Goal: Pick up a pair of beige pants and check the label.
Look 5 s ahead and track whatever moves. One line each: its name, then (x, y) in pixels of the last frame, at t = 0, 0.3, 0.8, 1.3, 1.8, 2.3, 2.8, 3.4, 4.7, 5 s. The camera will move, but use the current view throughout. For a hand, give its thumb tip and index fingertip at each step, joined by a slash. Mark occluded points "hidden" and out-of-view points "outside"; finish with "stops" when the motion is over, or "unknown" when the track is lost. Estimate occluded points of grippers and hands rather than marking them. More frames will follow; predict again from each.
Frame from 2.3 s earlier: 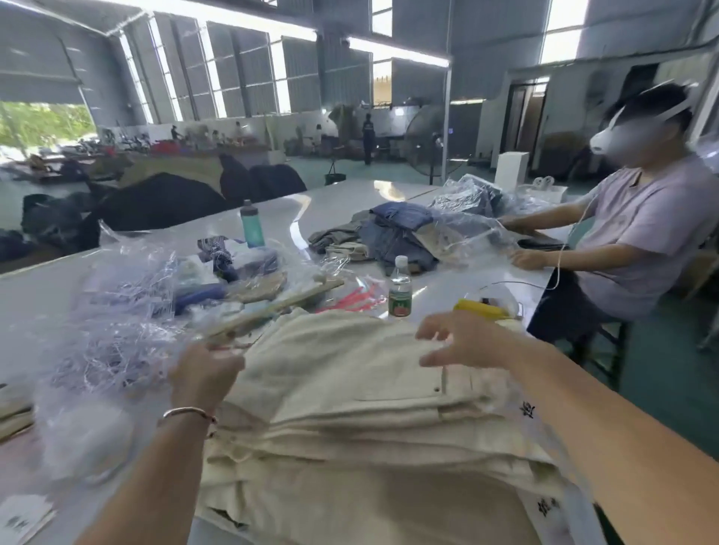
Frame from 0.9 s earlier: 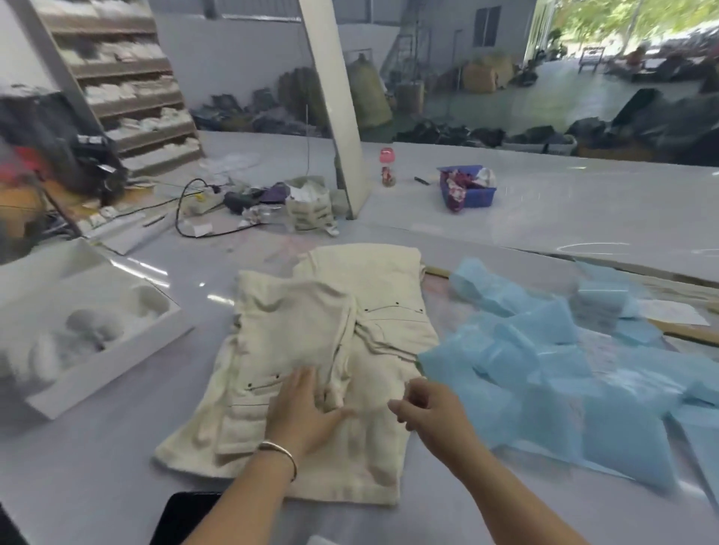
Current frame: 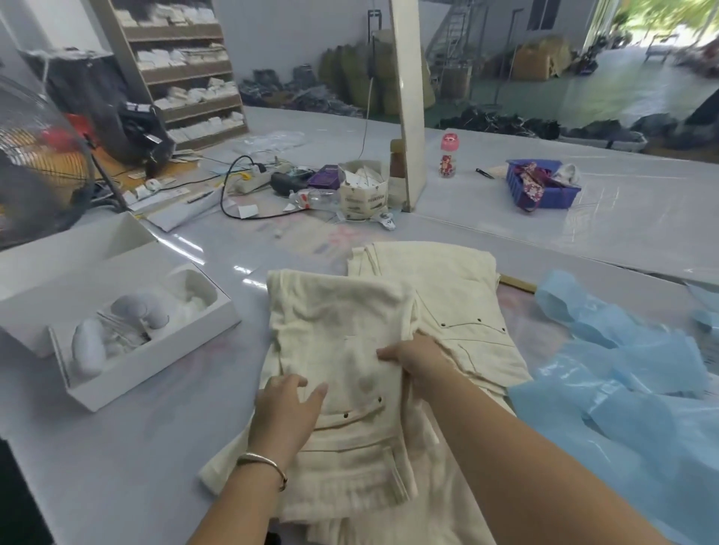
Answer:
beige pants with riveted back pocket: (337, 388) (341, 391) (344, 384) outside hidden outside outside outside outside outside
left hand: (324, 381)/(312, 388) (318, 373)/(271, 377) (290, 352)/(302, 338) outside unknown
right hand: (376, 357)/(383, 347) (362, 360)/(374, 353) (380, 353)/(367, 351) outside unknown

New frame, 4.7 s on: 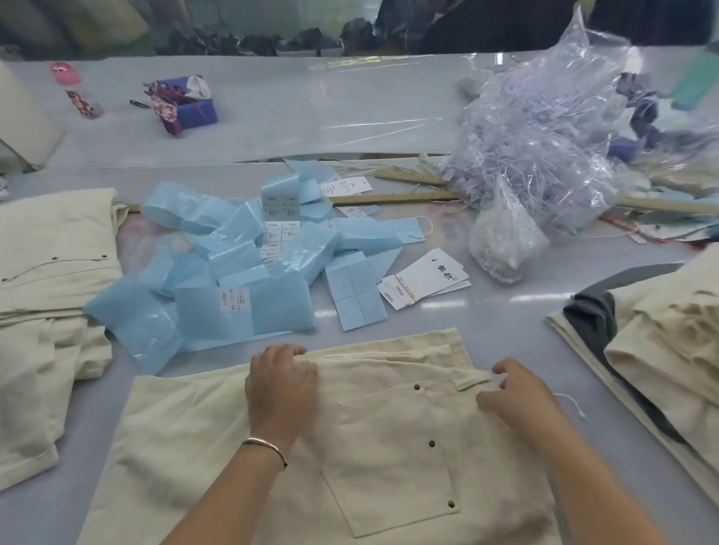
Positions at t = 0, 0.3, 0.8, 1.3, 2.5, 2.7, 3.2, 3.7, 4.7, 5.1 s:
beige pants with riveted back pocket: (315, 455) (321, 472) (340, 508) (333, 520) (381, 327) stops
small printed size sticker: hidden hidden hidden hidden hidden hidden hidden (267, 223) (268, 222) (253, 230)
left hand: (306, 364)/(304, 353) (465, 419)/(448, 420) (421, 420)/(416, 373) (425, 432)/(427, 409) (221, 305)/(210, 262) (214, 316)/(210, 260) (243, 278)/(231, 249) (264, 216)/(262, 198) (256, 214)/(252, 216) (240, 234)/(236, 227)
right hand: (482, 398)/(490, 380) (444, 459)/(430, 453) (486, 500)/(477, 447) (459, 484)/(455, 467) (288, 239)/(284, 211) (263, 250)/(296, 242) (279, 247)/(294, 225) (275, 240)/(261, 221) (286, 206)/(284, 213) (321, 205)/(331, 234)

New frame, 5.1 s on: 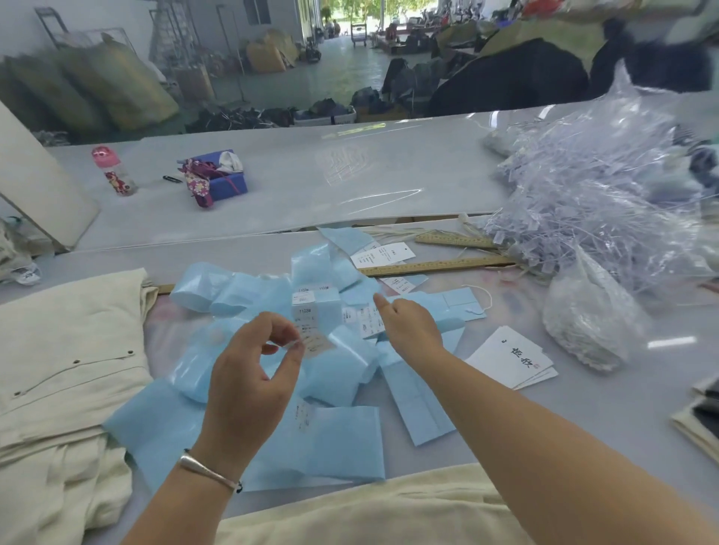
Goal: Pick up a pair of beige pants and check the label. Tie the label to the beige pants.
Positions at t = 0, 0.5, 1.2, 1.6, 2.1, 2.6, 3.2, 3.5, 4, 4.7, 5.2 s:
white hang tag with black calligraphy: (506, 358) (506, 358) (494, 365) (495, 364) (504, 357) (497, 358) (504, 355) (502, 354) (496, 354) (578, 310) outside
small printed size sticker: (315, 340) (446, 400) (461, 406) (455, 408) (441, 411) (424, 447) (430, 426) (432, 416) (425, 425) hidden hidden
banded stack of white hang tags: (509, 364) (509, 364) (498, 370) (505, 369) (514, 377) (503, 374) (497, 377) (495, 376) (488, 378) (564, 400) (564, 400)
left hand: (297, 343)/(297, 341) (428, 385)/(443, 351) (443, 393)/(460, 366) (439, 395)/(457, 370) (423, 401)/(439, 369) (406, 434)/(423, 401) (413, 420)/(427, 390) (417, 411)/(427, 382) (406, 422)/(417, 392) (479, 469)/(490, 400) outside/(563, 451)
right hand: (379, 291)/(393, 325) (505, 369)/(543, 355) (496, 375)/(538, 351) (501, 373)/(545, 347) (530, 369)/(550, 331) (506, 362)/(543, 339) (510, 363)/(537, 327) (514, 365)/(532, 338) (514, 332)/(517, 332) (615, 299)/(614, 305) outside/(664, 543)

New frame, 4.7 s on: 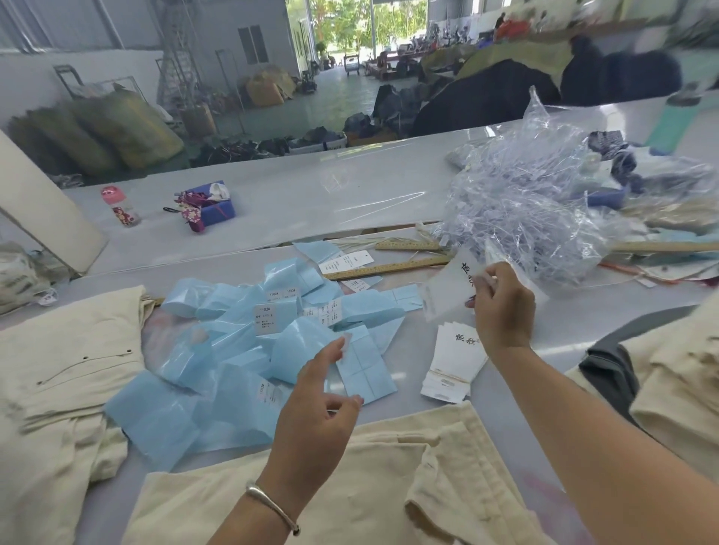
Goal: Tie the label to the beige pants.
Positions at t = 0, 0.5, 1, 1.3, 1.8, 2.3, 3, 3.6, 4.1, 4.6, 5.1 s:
white hang tag with black calligraphy: (455, 285) (429, 452) (533, 541) outside outside outside outside outside outside outside outside
white tag string: hidden (620, 499) (620, 499) (620, 499) (620, 499) (620, 499) (620, 499) (620, 499) (620, 499) (620, 499) (577, 491)
left hand: (359, 395)/(353, 340) (401, 432)/(349, 346) (494, 526)/(376, 421) outside/(442, 446) outside/(424, 425) outside/(522, 426) outside/(482, 405) outside/(461, 435) outside/(454, 426) (417, 500)/(427, 502) (433, 516)/(428, 493)
right hand: (481, 275)/(480, 280) (445, 421)/(443, 415) outside/(553, 419) outside/(633, 483) outside/(527, 499) outside outside/(513, 507) outside/(565, 482) (549, 513)/(539, 498) (613, 506)/(620, 508) (592, 474)/(586, 481)

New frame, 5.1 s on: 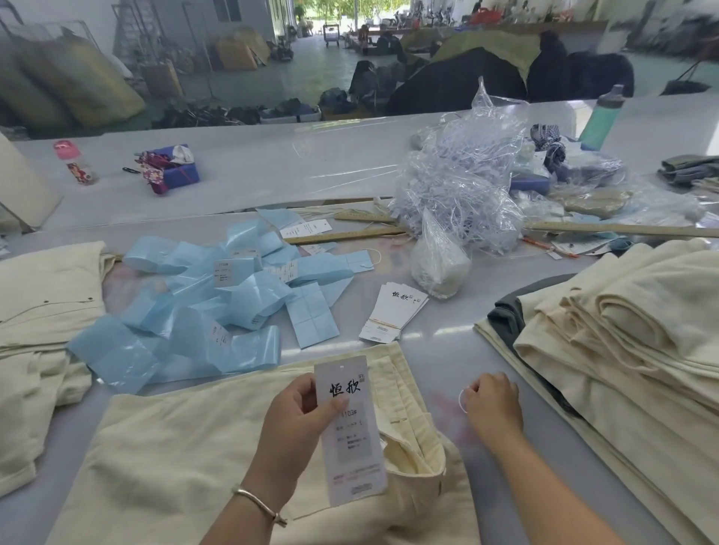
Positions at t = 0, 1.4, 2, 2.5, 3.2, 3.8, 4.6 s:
beige pants with riveted back pocket: (258, 455) (258, 455) (258, 455) (260, 453) (267, 453) (274, 447) (273, 447)
white hang tag with black calligraphy: (351, 430) (366, 517) (432, 529) (477, 375) (443, 381) stops
small printed size sticker: (352, 433) hidden (429, 526) hidden hidden hidden hidden
white tag string: (464, 399) (382, 473) (378, 476) (417, 375) (391, 391) stops
left hand: (344, 400)/(343, 386) (365, 431)/(371, 417) (353, 418)/(355, 406) (355, 410)/(355, 402) (401, 398)/(376, 412) (382, 398)/(380, 402) (375, 404)/(376, 410)
right hand: (478, 388)/(474, 395) (374, 435)/(388, 418) (401, 427)/(402, 438) (415, 351)/(414, 354) (402, 394)/(400, 398) (400, 399)/(394, 404) (395, 401)/(389, 398)

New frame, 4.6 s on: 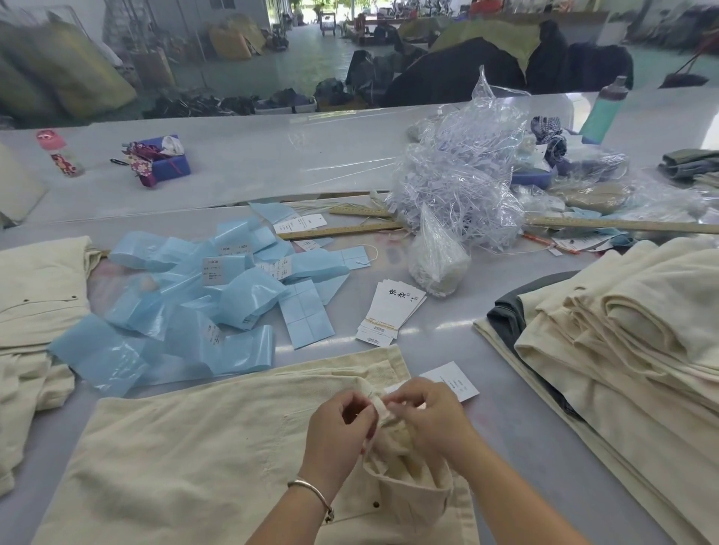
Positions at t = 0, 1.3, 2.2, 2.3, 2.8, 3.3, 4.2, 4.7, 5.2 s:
beige pants with riveted back pocket: (264, 455) (267, 456) (269, 462) (268, 461) (262, 471) (262, 471) (262, 471) (262, 471) (255, 487)
white hang tag with black calligraphy: (446, 384) (454, 414) (427, 403) (424, 401) (408, 394) (408, 400) (402, 399) (462, 396) (462, 396)
white tag string: (382, 402) (405, 386) (393, 382) (389, 381) (392, 374) (393, 385) (397, 397) hidden hidden
left hand: (371, 409)/(372, 416) (382, 383)/(392, 378) (387, 389)/(398, 384) (385, 388)/(395, 382) (388, 373)/(392, 382) (389, 374)/(386, 382) (397, 394)/(389, 394) (265, 418)/(259, 412) (125, 510)/(35, 509)
right hand: (392, 406)/(385, 403) (419, 407)/(425, 405) (395, 382)/(397, 382) (392, 381)/(392, 384) (400, 376)/(397, 375) (398, 379)/(395, 383) (404, 390)/(400, 397) (352, 420)/(349, 405) (285, 459)/(306, 356)

